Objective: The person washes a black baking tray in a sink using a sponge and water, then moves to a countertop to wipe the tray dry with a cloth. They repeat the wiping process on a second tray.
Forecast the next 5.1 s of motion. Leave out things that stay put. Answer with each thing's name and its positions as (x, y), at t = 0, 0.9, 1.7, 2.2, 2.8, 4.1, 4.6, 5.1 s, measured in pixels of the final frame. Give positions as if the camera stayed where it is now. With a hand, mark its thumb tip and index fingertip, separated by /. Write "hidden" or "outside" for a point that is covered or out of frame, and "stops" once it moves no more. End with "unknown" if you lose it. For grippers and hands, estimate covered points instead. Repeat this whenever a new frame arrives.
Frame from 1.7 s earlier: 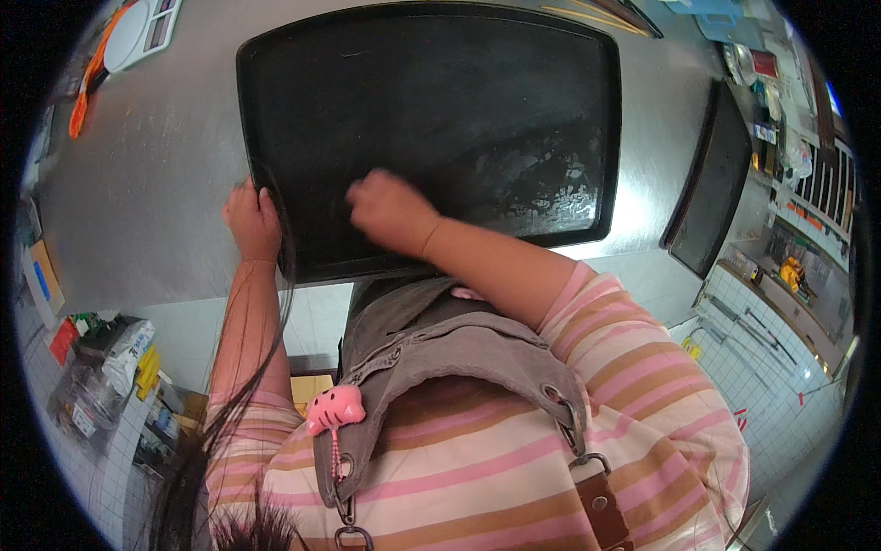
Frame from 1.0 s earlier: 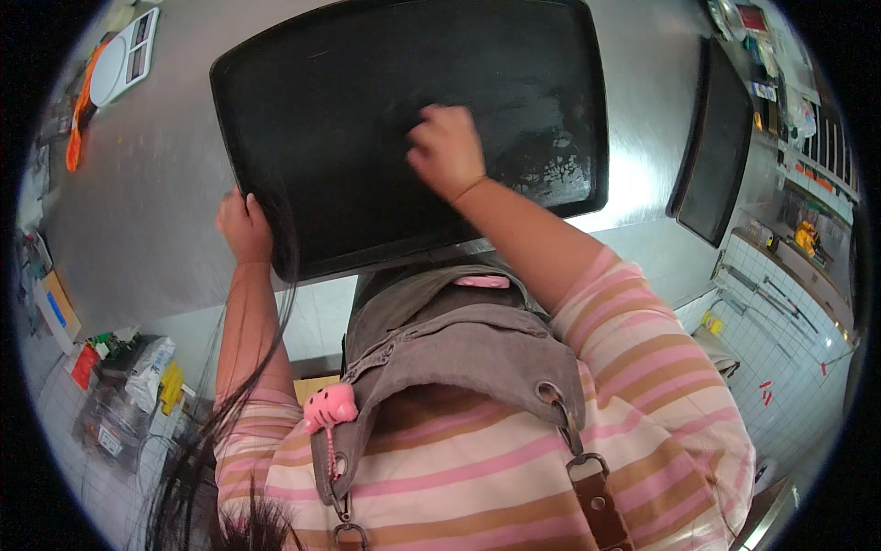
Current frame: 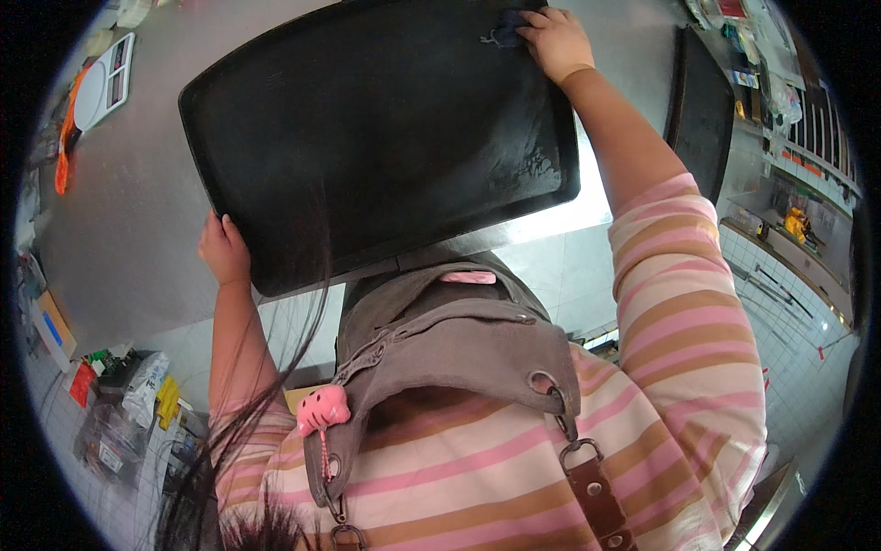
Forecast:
dark blue cloth: (509, 29) (540, 224) (532, 130) (449, 167) (558, 164) (546, 133) (347, 226) (499, 153)
left hand: (227, 218)/(217, 206) (236, 225)/(224, 212) (233, 214)/(229, 213) (224, 216)/(221, 213) (238, 210)/(238, 217) (247, 215)/(239, 201) (241, 218)/(234, 202) (249, 218)/(240, 201)
right hand: (531, 40)/(525, 31) (532, 221)/(540, 219) (549, 146)/(550, 129) (455, 192)/(460, 182) (564, 168)/(571, 157) (546, 132)/(563, 132) (355, 236)/(364, 220) (491, 169)/(505, 165)

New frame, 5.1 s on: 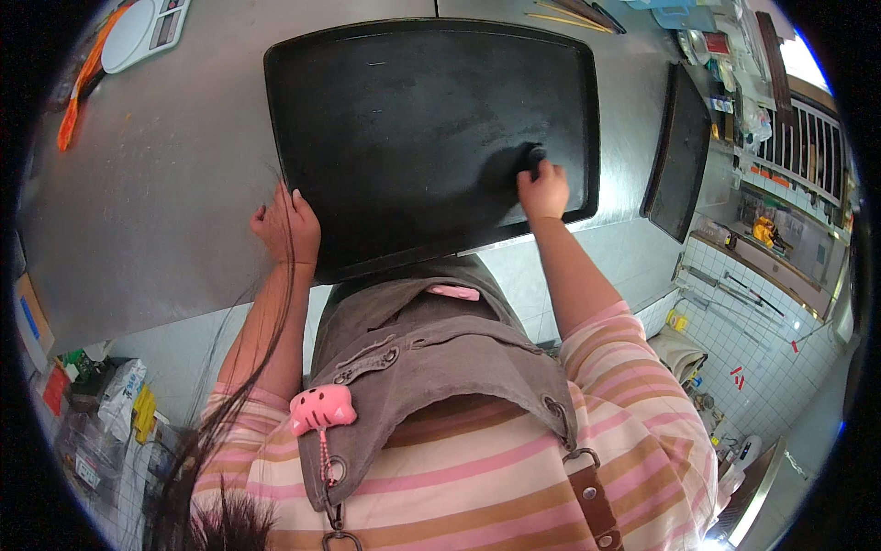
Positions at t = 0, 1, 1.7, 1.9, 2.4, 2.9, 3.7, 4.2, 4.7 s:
dark blue cloth: (533, 160) hidden (491, 117) (470, 131) (506, 115) (351, 181) (563, 51) (370, 14) (269, 65)
black baking tray: (434, 141) (435, 135) (434, 135) (435, 138) (435, 138) (433, 136) (426, 135) (417, 132) (420, 126)
right hand: (525, 173)/(536, 171) (377, 181)/(384, 179) (485, 134)/(495, 133) (461, 153)/(470, 150) (505, 122)/(518, 119) (363, 203)/(367, 192) (552, 43)/(553, 55) (365, 34)/(377, 23) (282, 78)/(282, 68)

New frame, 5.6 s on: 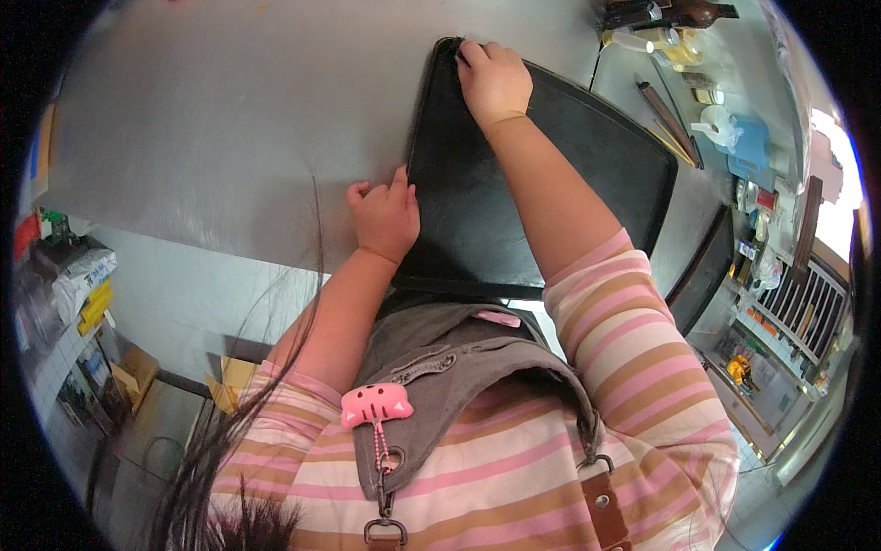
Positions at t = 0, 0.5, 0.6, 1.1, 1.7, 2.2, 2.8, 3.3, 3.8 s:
dark blue cloth: (460, 54) (455, 54) (460, 55) (533, 82) (617, 169) (421, 240) (374, 255) (512, 272) (608, 287)
black baking tray: (534, 179) (537, 177) (536, 176) (532, 179) (518, 178) (503, 182) (501, 185) (493, 187) (498, 166)
left hand: (411, 190)/(405, 169) (413, 191)/(406, 171) (413, 191)/(406, 171) (412, 188)/(406, 168) (401, 182)/(396, 164) (377, 172)/(372, 153) (386, 173)/(379, 155) (365, 170)/(360, 155) (362, 163)/(339, 144)
right hand: (462, 63)/(463, 53) (461, 77)/(455, 60) (463, 71)/(465, 65) (536, 94)/(537, 92) (626, 157)/(625, 150) (435, 256)/(425, 253) (389, 276)/(385, 276) (513, 298)/(510, 296) (610, 299)/(606, 296)

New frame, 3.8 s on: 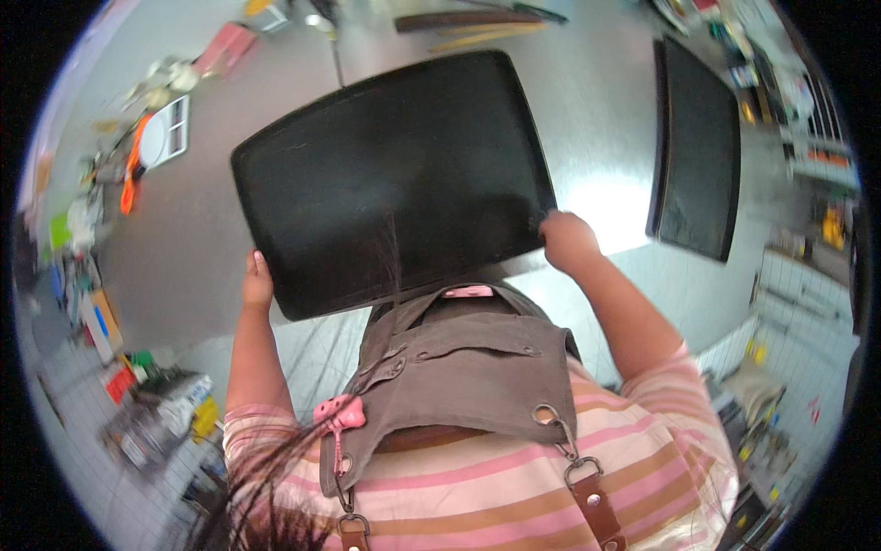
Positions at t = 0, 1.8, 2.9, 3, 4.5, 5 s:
dark blue cloth: (541, 226) (544, 274) (532, 238) (549, 243) (625, 222) (642, 357)
left hand: (260, 253)/(251, 248) (380, 441)/(382, 441) (342, 396)/(344, 396) (340, 385)/(342, 386) (299, 369)/(300, 371) (337, 348)/(337, 349)
right hand: (551, 238)/(547, 236) (638, 277)/(536, 245) (530, 217)/(520, 215) (550, 219)/(541, 221) (640, 242)/(635, 211) (649, 371)/(649, 353)

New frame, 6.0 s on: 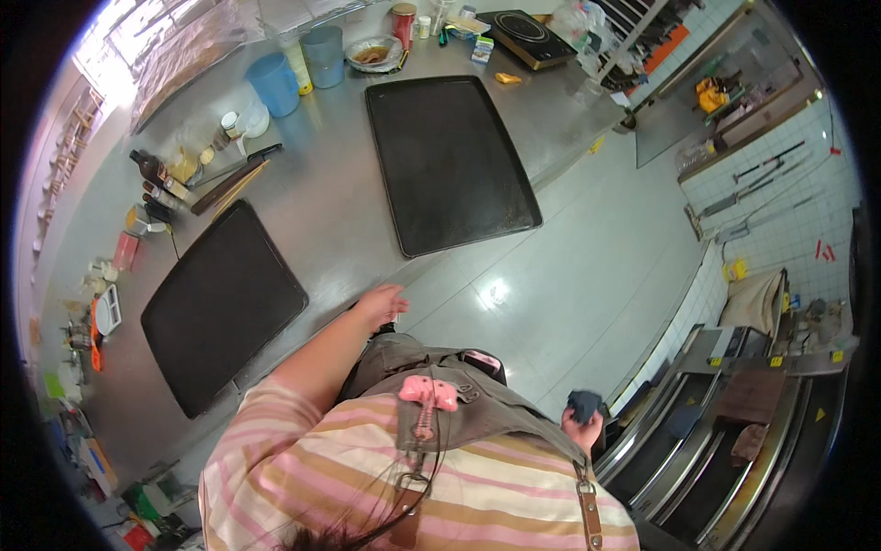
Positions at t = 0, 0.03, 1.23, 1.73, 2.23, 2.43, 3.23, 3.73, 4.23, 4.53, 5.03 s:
dark blue cloth: (585, 406) (585, 409) (572, 366) (574, 329) (557, 251) (511, 200) (341, 222) (399, 228) (356, 185) (361, 225) (403, 213)
black baking tray: (450, 163) (450, 163) (421, 152) (391, 165) (384, 165) (381, 165) (378, 160) (381, 160) (386, 163) (388, 166) (392, 172)
left hand: (390, 292)/(396, 294) (403, 284)/(409, 286) (353, 232)/(357, 237) (300, 206)/(303, 210) (319, 232)/(322, 233) (354, 260)/(358, 267) (372, 259)/(365, 258) (378, 261)/(375, 260) (375, 259)/(373, 263) (370, 259)/(367, 267) (365, 258)/(362, 267)
right hand: (595, 406)/(589, 395) (596, 413)/(589, 402) (588, 374)/(581, 369) (591, 330)/(581, 321) (571, 246)/(561, 243) (520, 190)/(513, 187) (356, 225)/(345, 226) (417, 226)/(408, 232) (355, 195)/(359, 192) (372, 233)/(367, 232) (408, 212)/(404, 214)

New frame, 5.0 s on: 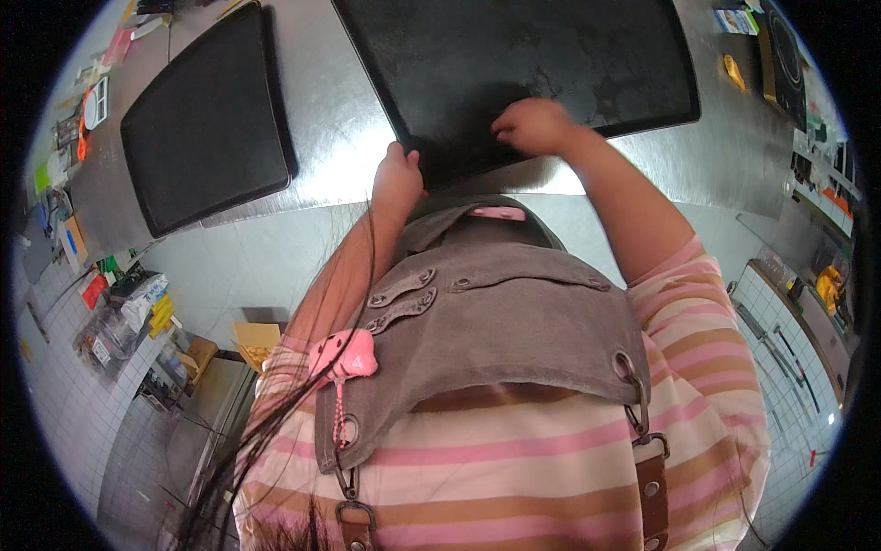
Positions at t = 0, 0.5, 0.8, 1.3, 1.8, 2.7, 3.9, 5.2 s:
dark blue cloth: (498, 128) (604, 107) (583, 127) (574, 123) (582, 140) (348, 71) (385, 84) (377, 123)
black baking tray: (523, 69) (500, 71) (484, 76) (478, 74) (481, 75) (464, 71) (465, 65) (471, 71)
left hand: (412, 152)/(403, 158) (350, 139)/(339, 142) (323, 142)/(312, 139) (335, 143)/(316, 124) (366, 139)/(354, 116) (342, 140)/(352, 144) (342, 142)/(349, 140) (348, 141)/(355, 144)
right hand: (505, 134)/(500, 127) (625, 91)/(604, 81) (616, 98)/(580, 88) (603, 102)/(573, 89) (607, 118)/(579, 108) (361, 91)/(352, 81) (392, 107)/(389, 97) (398, 130)/(389, 127)

